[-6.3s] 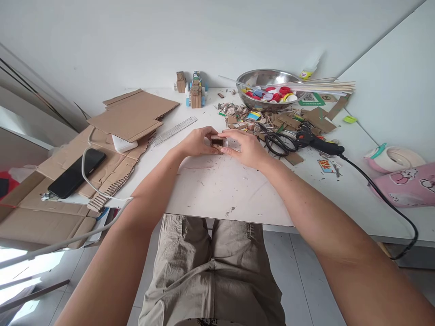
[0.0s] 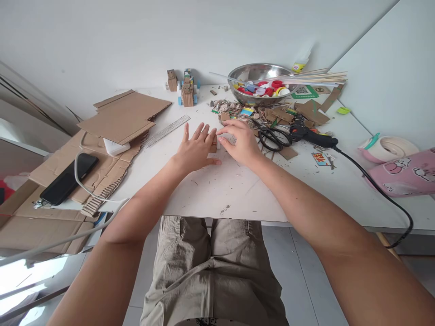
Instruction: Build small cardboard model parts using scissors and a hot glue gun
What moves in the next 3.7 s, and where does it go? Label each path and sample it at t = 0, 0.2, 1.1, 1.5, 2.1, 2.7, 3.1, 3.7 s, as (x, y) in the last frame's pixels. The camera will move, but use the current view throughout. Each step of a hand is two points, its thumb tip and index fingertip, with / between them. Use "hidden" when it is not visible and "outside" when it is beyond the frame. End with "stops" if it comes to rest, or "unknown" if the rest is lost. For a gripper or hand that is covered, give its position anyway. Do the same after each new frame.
small cardboard model with white wheels: (213, 143) (212, 143) (212, 143) (213, 143) (212, 142) (208, 132) (213, 126) (215, 138)
left hand: (217, 158)/(215, 130) (218, 157)/(214, 130) (220, 164)/(214, 129) (220, 163)/(214, 130) (214, 152)/(215, 123) (211, 137)/(210, 122) (218, 123)/(215, 124) (214, 149)/(213, 132)
right hand: (215, 137)/(209, 135) (213, 137)/(209, 139) (212, 141)/(214, 139) (214, 141)/(212, 142) (217, 138)/(214, 132) (214, 134)/(217, 123) (206, 139)/(214, 130) (216, 145)/(214, 142)

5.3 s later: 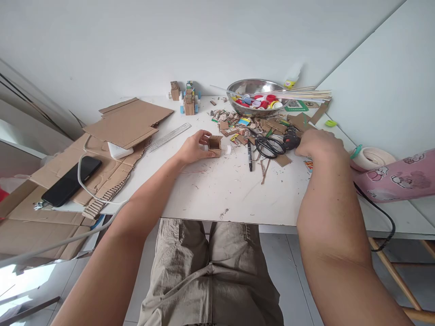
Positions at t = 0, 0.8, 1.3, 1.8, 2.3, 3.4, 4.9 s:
black hot glue gun: hidden (261, 121) (235, 136) (234, 137) (234, 137) (239, 139) (249, 134)

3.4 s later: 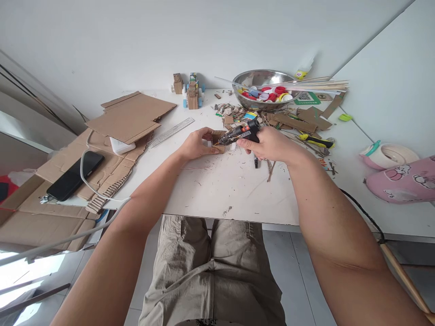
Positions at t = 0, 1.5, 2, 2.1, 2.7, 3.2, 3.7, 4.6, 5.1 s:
black hot glue gun: (245, 134) (257, 129) (255, 129) (255, 129) (254, 127) (256, 128) (247, 132) (263, 129) (316, 124)
left hand: (218, 153)/(214, 139) (219, 153)/(212, 139) (219, 152)/(213, 139) (218, 152)/(213, 139) (219, 153)/(213, 139) (219, 153)/(213, 139) (219, 153)/(214, 139) (217, 153)/(216, 137) (218, 153)/(224, 139)
right hand: (227, 142)/(242, 151) (234, 140)/(257, 147) (234, 138)/(258, 146) (234, 137)/(256, 146) (232, 136)/(248, 141) (233, 138)/(255, 148) (226, 143)/(250, 149) (242, 139)/(266, 148) (306, 135)/(311, 128)

